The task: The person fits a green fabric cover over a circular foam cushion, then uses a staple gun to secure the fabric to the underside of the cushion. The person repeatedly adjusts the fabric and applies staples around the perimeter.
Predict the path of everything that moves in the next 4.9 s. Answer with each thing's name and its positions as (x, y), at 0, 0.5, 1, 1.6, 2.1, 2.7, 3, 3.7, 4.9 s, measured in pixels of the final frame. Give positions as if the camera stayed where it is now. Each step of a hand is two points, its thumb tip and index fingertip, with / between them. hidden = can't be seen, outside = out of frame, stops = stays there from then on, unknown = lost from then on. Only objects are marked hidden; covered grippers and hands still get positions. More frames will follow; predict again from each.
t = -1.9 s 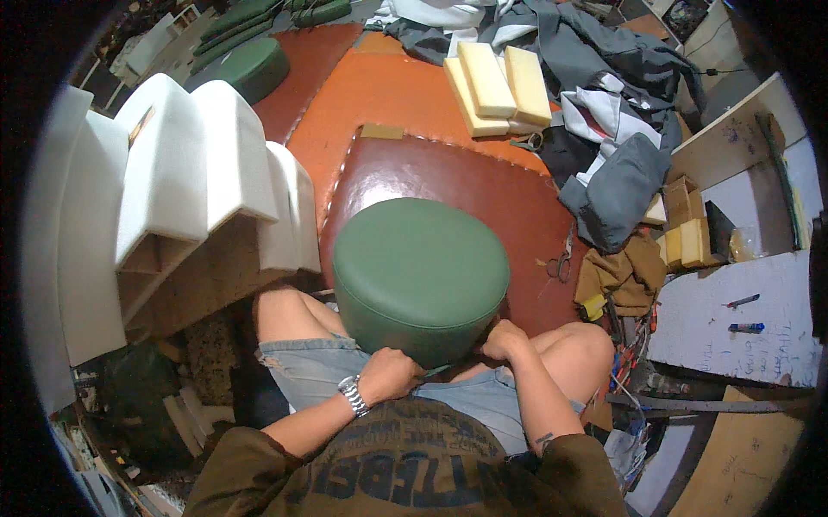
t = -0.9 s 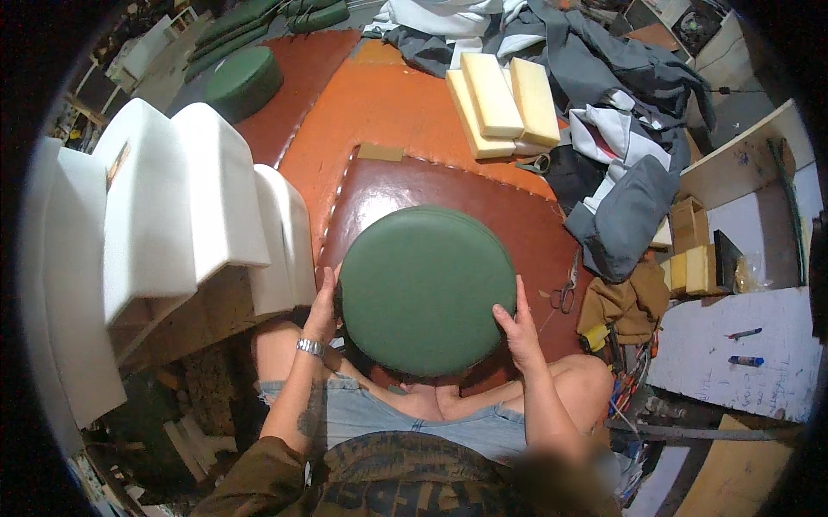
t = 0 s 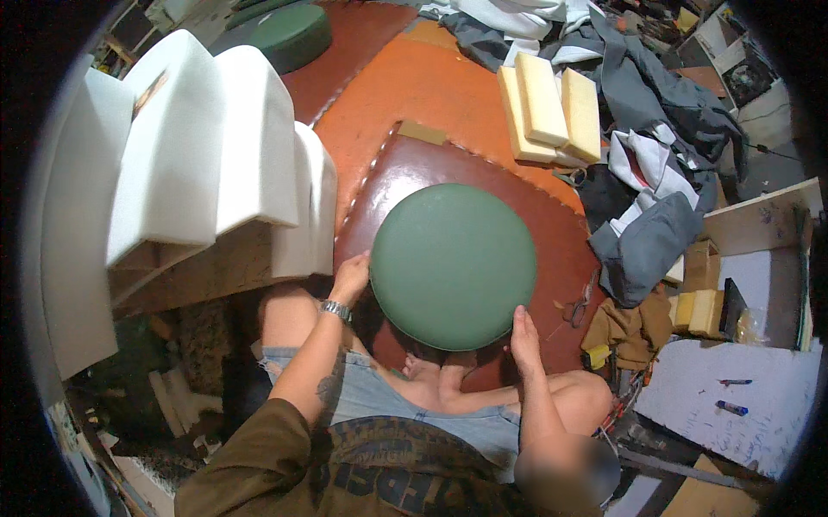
round green-covered cushion: (453, 268) (454, 251) (415, 183) (449, 210) (453, 243) (455, 265) (455, 255) (452, 228) (438, 290)
left hand: (366, 250)/(374, 262) (348, 226)/(368, 226) (397, 252)/(393, 193) (400, 281)/(413, 233) (412, 309)/(425, 285) (432, 321)/(418, 307) (416, 305)/(416, 300) (368, 277)/(363, 264) (402, 342)/(403, 341)
right hand: (518, 304)/(514, 308) (532, 278)/(525, 280) (445, 263)/(457, 200) (476, 265)/(464, 228) (490, 303)/(475, 280) (478, 319)/(480, 310) (476, 308)/(479, 304) (480, 295)/(475, 266) (454, 349)/(454, 353)

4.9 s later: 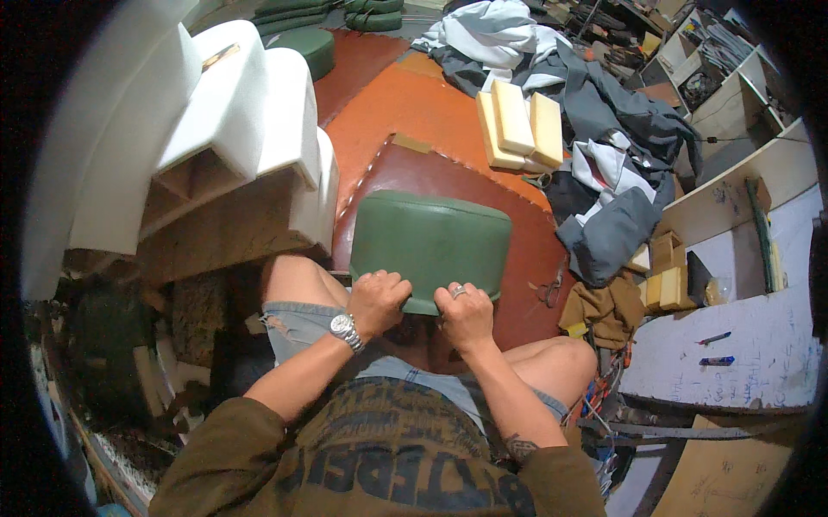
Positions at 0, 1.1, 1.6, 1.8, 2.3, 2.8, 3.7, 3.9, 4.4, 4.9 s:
round green-covered cushion: (430, 248) (455, 195) (462, 222) (455, 217) (444, 215) (444, 190) (441, 259) stops
left hand: (396, 300)/(399, 295) (374, 249)/(373, 235) (430, 276)/(441, 252) (425, 275)/(435, 252) (428, 262)/(432, 251) (431, 234)/(430, 222) (412, 331)/(410, 329) (414, 326)/(411, 324) stops
right hand: (444, 302)/(445, 303) (440, 245)/(439, 231) (479, 283)/(480, 264) (484, 279)/(480, 248) (470, 267)/(466, 249) (467, 242)/(468, 221) (448, 337)/(454, 335) stops

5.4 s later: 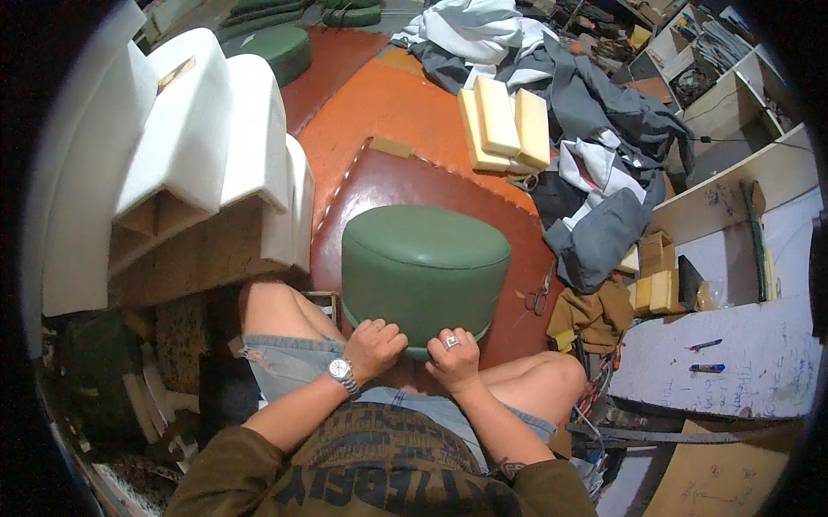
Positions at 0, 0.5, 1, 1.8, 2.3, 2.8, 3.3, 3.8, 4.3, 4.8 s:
round green-covered cushion: (423, 278) (423, 274) (424, 276) (421, 273) (421, 277) (418, 277) (420, 267) (399, 236) (388, 196) (457, 259)
left hand: (398, 345)/(394, 346) (397, 344)/(395, 343) (397, 339)/(396, 337) (395, 336)/(392, 333) (394, 335)/(392, 335) (398, 338)/(397, 339) (389, 332)/(387, 333) (340, 286)/(333, 282) (318, 266)/(314, 264) (385, 293)/(398, 269)
right hand: (428, 361)/(436, 352) (427, 355)/(433, 346) (426, 350)/(432, 343) (432, 368)/(433, 335) unknown

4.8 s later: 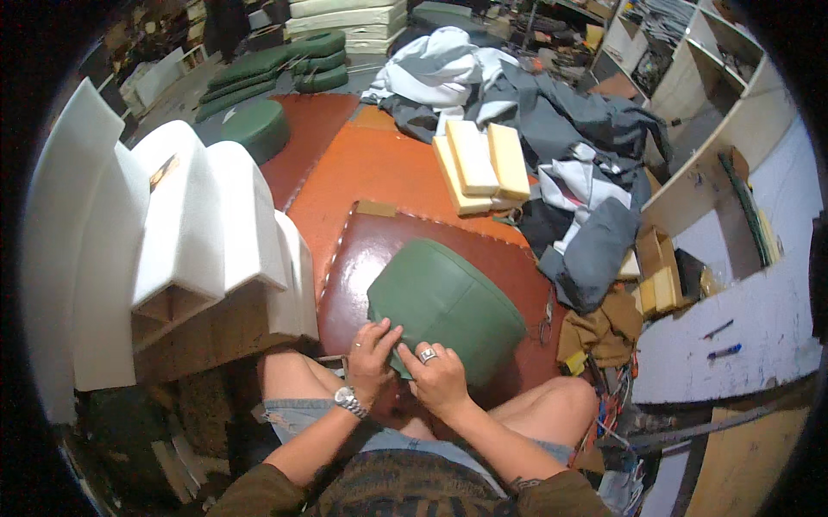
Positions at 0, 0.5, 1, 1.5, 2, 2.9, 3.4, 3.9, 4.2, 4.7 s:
round green-covered cushion: (444, 311) (414, 330) (410, 335) (438, 287) (436, 294) (408, 281) (436, 326) (436, 326) (436, 326) (412, 285)
left hand: (389, 351)/(396, 328) (339, 385)/(343, 365) (344, 388)/(342, 373) (411, 334)/(413, 325) (415, 333)/(414, 328) (431, 317)/(422, 297) (478, 411)/(488, 401) outside outside (441, 339)/(425, 313)
right hand: (412, 369)/(402, 347) (415, 396)/(401, 377) (412, 406)/(397, 390) (453, 340)/(450, 328) (454, 342)/(459, 331) (508, 343)/(513, 347) (629, 231)/(618, 199) (322, 155)/(356, 101) (643, 127)/(644, 111) (503, 448)/(510, 439)

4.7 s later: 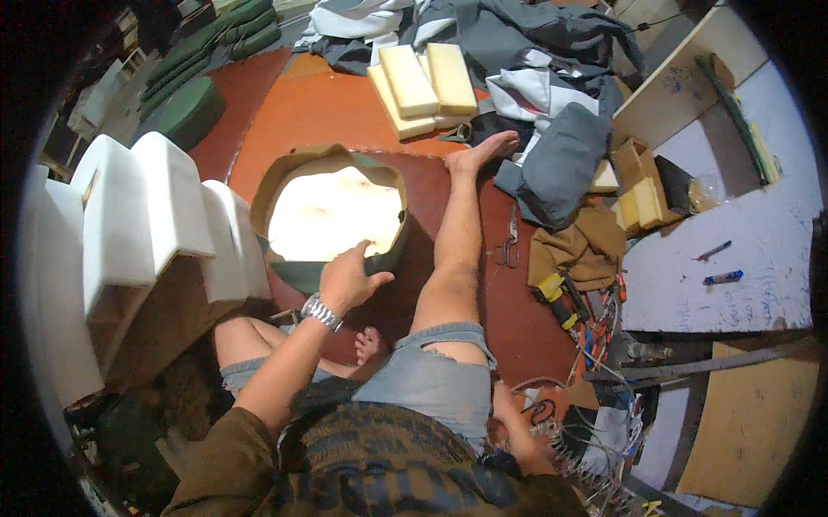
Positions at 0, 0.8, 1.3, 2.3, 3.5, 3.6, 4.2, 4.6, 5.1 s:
round green-covered cushion: (331, 222) (333, 236) (327, 242) (326, 241) (314, 243) (308, 242) (338, 206) (335, 168) (341, 229)
yellow and black staple gun: (560, 299) (528, 315) (529, 323) (487, 270) (479, 268) (497, 269) (527, 332) stops
left hand: (384, 275)/(364, 249) (380, 256)/(375, 258) (401, 291)/(375, 273) (395, 261)/(381, 258) (368, 256)/(358, 250) (330, 253)/(315, 243) (262, 167)/(261, 173) (401, 180)/(383, 181) (326, 310)/(325, 300)
right hand: (485, 386)/(492, 375) (525, 332)/(542, 326) (519, 325)/(523, 333) (483, 289)/(491, 273) (460, 282)/(469, 276) (496, 279)/(499, 283) (515, 344)/(527, 351) (508, 351)/(518, 359) (513, 344)/(520, 357)

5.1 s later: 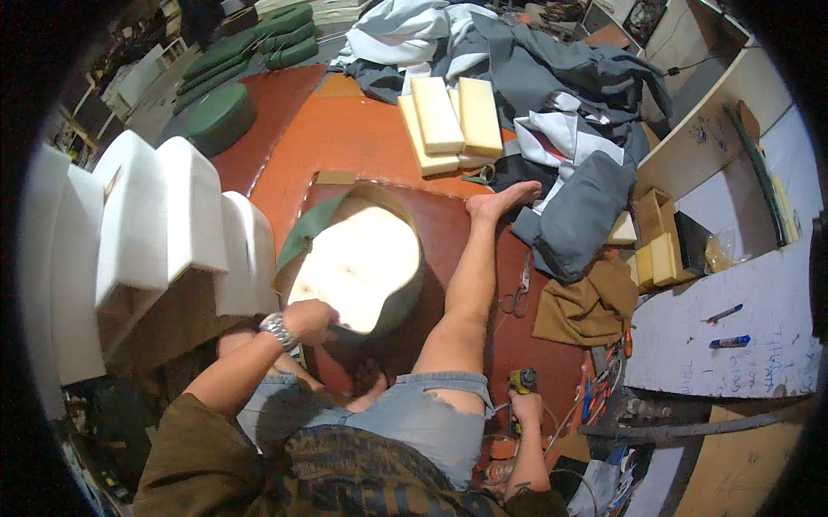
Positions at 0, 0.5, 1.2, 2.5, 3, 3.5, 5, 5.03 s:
round green-covered cushion: (353, 262) (351, 285) (358, 294) (354, 288) (357, 248) (333, 249) (357, 282) (357, 282)
yellow and black staple gun: (523, 386) (522, 381) (465, 359) (529, 373) (516, 395) (514, 395) (515, 350) (520, 350)
left hand: (330, 338)/(331, 328) (377, 358)/(364, 348) (397, 342)/(387, 329) (304, 312)/(288, 306) (302, 198)/(294, 188) (386, 302)/(382, 300) (392, 342)/(387, 312) (400, 338)/(390, 310)
right hand: (511, 391)/(517, 404) (506, 387)/(510, 395) (453, 378)/(460, 369) (515, 384)/(518, 388) (503, 409)/(509, 414) (502, 406)/(508, 408) (494, 371)/(505, 358) (498, 370)/(508, 358)

